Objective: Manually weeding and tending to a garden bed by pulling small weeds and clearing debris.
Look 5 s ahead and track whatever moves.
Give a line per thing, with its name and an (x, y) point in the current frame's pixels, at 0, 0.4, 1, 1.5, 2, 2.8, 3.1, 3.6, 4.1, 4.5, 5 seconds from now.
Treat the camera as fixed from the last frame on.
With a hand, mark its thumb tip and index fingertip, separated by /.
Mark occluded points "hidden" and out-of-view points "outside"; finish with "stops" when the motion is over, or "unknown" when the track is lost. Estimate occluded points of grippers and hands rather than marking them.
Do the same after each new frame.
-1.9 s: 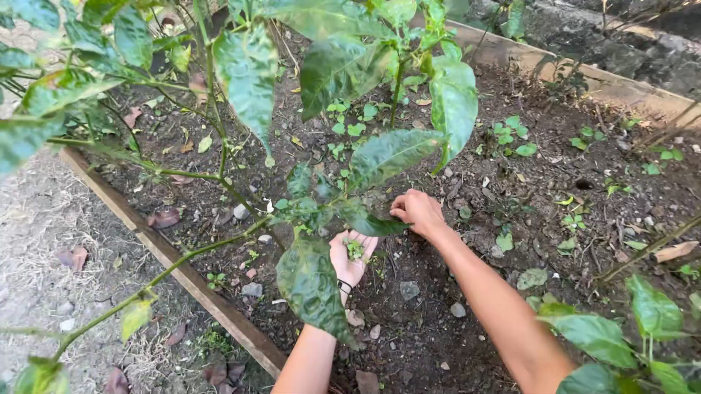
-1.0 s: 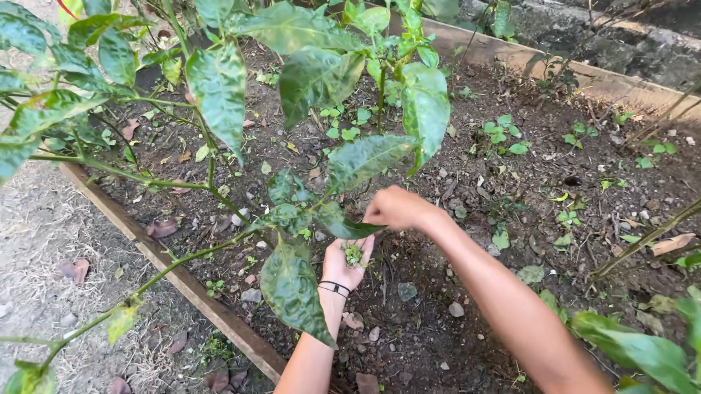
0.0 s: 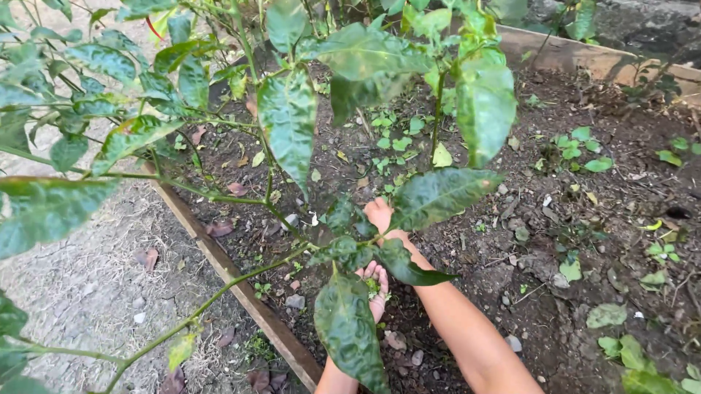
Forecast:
bunch of pulled green weeds: (371, 287) (368, 285) hidden hidden hidden hidden hidden hidden (361, 325) stops
left hand: (357, 271)/(368, 265) (347, 273)/(362, 266) (344, 274)/(362, 261) (343, 270)/(356, 260) (344, 271)/(353, 270) (342, 266)/(358, 262) (349, 273)/(362, 265) (341, 272)/(356, 266) (353, 303)/(364, 299) (351, 304)/(363, 300) (350, 301)/(356, 306)
right hand: (361, 213)/(357, 216) (350, 229)/(350, 222) (347, 223)/(353, 221) (376, 233)/(373, 238) (386, 230)/(390, 233) (357, 256)/(354, 250) (364, 253)/(366, 251) (351, 264)/(355, 261) (343, 284)/(339, 272) (339, 266)/(343, 263) (364, 252)/(357, 256)

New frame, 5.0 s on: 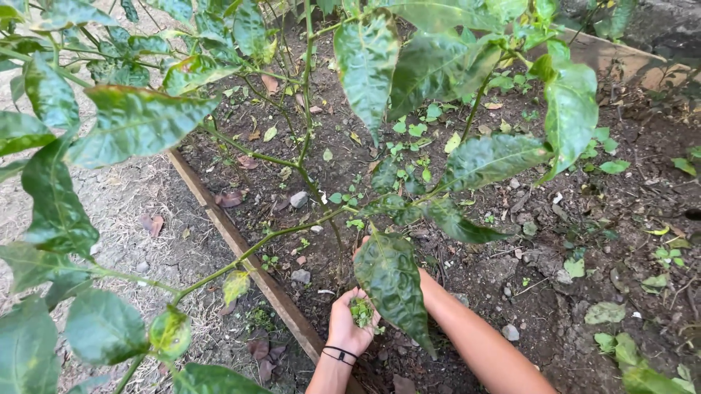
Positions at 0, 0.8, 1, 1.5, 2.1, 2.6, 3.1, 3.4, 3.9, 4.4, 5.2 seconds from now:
bunch of pulled green weeds: (361, 312) (368, 292) (370, 286) (362, 292) (358, 303) (361, 294) (359, 291) (362, 289) (364, 283) (363, 284) (351, 283)
left hand: (354, 290)/(359, 294) (358, 262)/(381, 256) (352, 268)/(367, 262) (356, 272)/(365, 271) (348, 278)/(361, 275) (355, 274)/(366, 273) (354, 268)/(366, 265) (356, 269)/(370, 265) (360, 263)/(373, 259) (359, 262)/(373, 258) (337, 260)/(356, 259)
right hand: (370, 242)/(363, 246) (380, 258)/(383, 261) (425, 236)/(421, 233) (407, 217)/(406, 217) (358, 189)/(358, 187) (364, 184)/(369, 185) (385, 161)/(393, 158) (418, 165)/(425, 168) (417, 168)/(422, 166) (410, 177)/(410, 174) (341, 247)/(342, 246)

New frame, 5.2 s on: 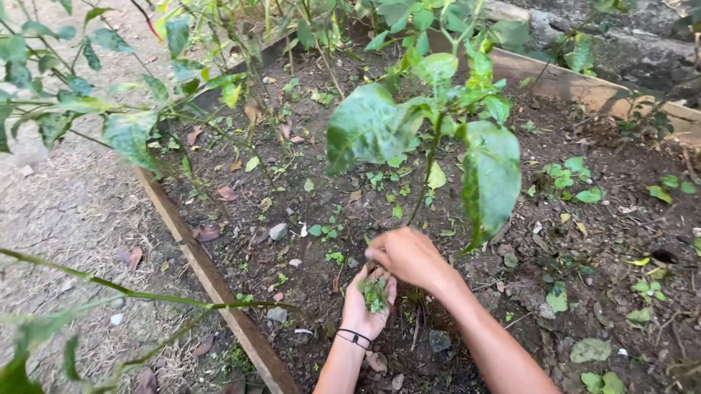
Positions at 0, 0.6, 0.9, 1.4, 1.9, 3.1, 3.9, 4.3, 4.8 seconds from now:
bunch of pulled green weeds: (373, 293) (370, 306) (367, 305) (375, 310) (381, 310) (380, 310) (371, 294) (370, 281) (366, 282)
weed seedling with broad round leaves: (322, 231) (322, 231) (322, 231) (322, 231) (322, 231) (322, 231) (353, 210) (347, 215) (351, 216)
left hand: (363, 268)/(381, 269) (362, 285)/(376, 283) (360, 285)/(374, 283) (366, 288)/(381, 286) (372, 288)/(386, 286) (372, 290)/(384, 287) (359, 277)/(376, 270) (358, 265)/(373, 258) (354, 266)/(369, 258)
right hand: (371, 255)/(371, 254) (339, 248)/(341, 243) (344, 232)/(346, 231) (351, 248)/(356, 246) (348, 235)/(347, 228) (361, 221)/(361, 212) (364, 208)/(366, 205) (361, 211)/(361, 213) (366, 213)/(366, 216)

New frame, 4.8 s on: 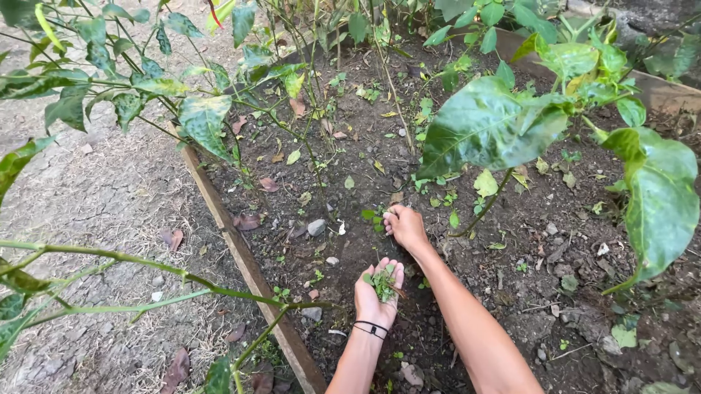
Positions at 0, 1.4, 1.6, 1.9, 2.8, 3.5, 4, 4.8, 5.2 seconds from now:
weed seedling with broad round leaves: (373, 218) (369, 275) (369, 276) (369, 274) hidden hidden hidden hidden hidden
left hand: (370, 268)/(386, 261) (371, 271)/(386, 266) (372, 272)/(387, 265) (372, 270)/(387, 264) (148, 393)/(166, 363) (168, 380)/(181, 356) (176, 375)/(181, 358) (177, 380)/(189, 355) (185, 379)/(196, 353)
right hand: (385, 215)/(384, 218) (382, 217)/(382, 211) (380, 215)/(381, 214) (379, 211)/(383, 212) (376, 208)/(380, 207) (299, 265)/(299, 271) (309, 274)/(306, 270) (395, 246)/(392, 242) (399, 209)/(397, 204)

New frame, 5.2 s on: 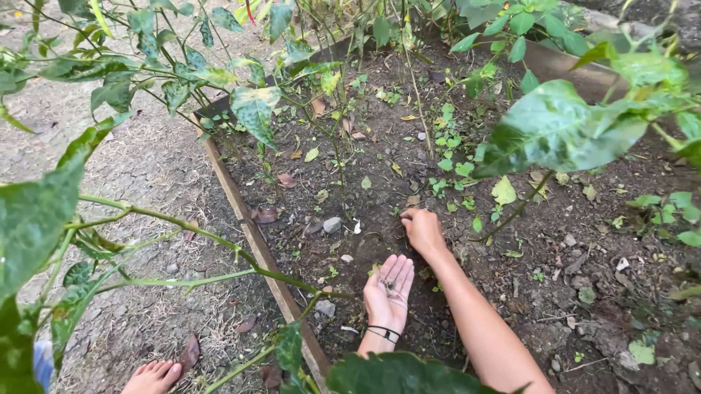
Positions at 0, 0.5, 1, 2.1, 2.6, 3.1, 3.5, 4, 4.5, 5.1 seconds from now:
small clump of weed sprouts with soil: (389, 286) (395, 293) (381, 277) hidden hidden hidden hidden (400, 275) (396, 277) (385, 282)
left hand: (178, 380)/(192, 354) (182, 391)/(192, 362) (315, 296)/(330, 282) (413, 263)/(417, 274) (426, 259)/(427, 270) (466, 264)/(484, 270) (423, 257)/(438, 261) (393, 260)/(405, 258) (385, 258)/(403, 251) (375, 262)/(396, 256)
right hand: (403, 220)/(402, 215) (389, 217)/(392, 213) (378, 241)/(371, 240) (400, 214)/(393, 208) (399, 213)/(397, 211) (424, 224)/(424, 223) (375, 236)/(368, 230) (372, 229)/(372, 228) (402, 271)/(399, 262) (420, 218)/(421, 215)

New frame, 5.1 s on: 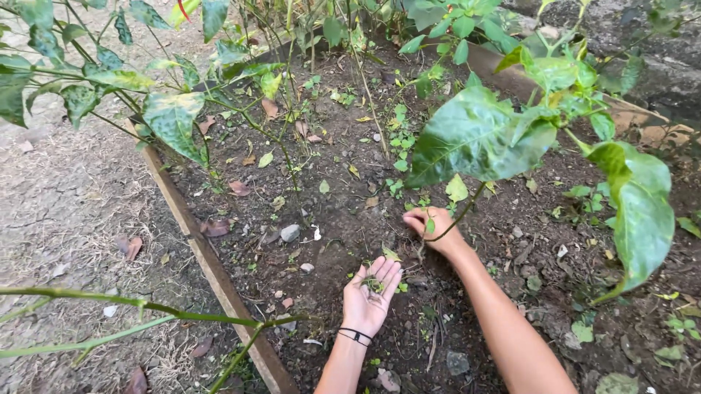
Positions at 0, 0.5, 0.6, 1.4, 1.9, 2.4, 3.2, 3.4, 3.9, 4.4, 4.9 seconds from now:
small clump of weed sprouts with soil: (372, 287) (384, 290) (387, 290) (391, 281) (392, 271) (392, 291) (390, 273) (394, 275) (391, 274) (397, 280) (394, 279)
left hand: (361, 265)/(383, 259) (371, 272)/(393, 264) (373, 272)/(395, 264) (378, 263)/(401, 255) (382, 254)/(395, 249) (389, 276)/(394, 273) (381, 255)/(400, 250) (382, 255)/(402, 249) (381, 255)/(401, 249) (387, 262)/(407, 255) (383, 260)/(403, 253)
right hand: (405, 218)/(407, 215) (400, 214)/(403, 214) (410, 204)/(414, 206) (422, 234)/(419, 230) (413, 229)/(407, 230) (447, 207)/(444, 201) (440, 202)/(443, 199) (446, 201)/(447, 203) (442, 217)/(439, 206) (434, 210)/(436, 208) (461, 197)/(462, 194)

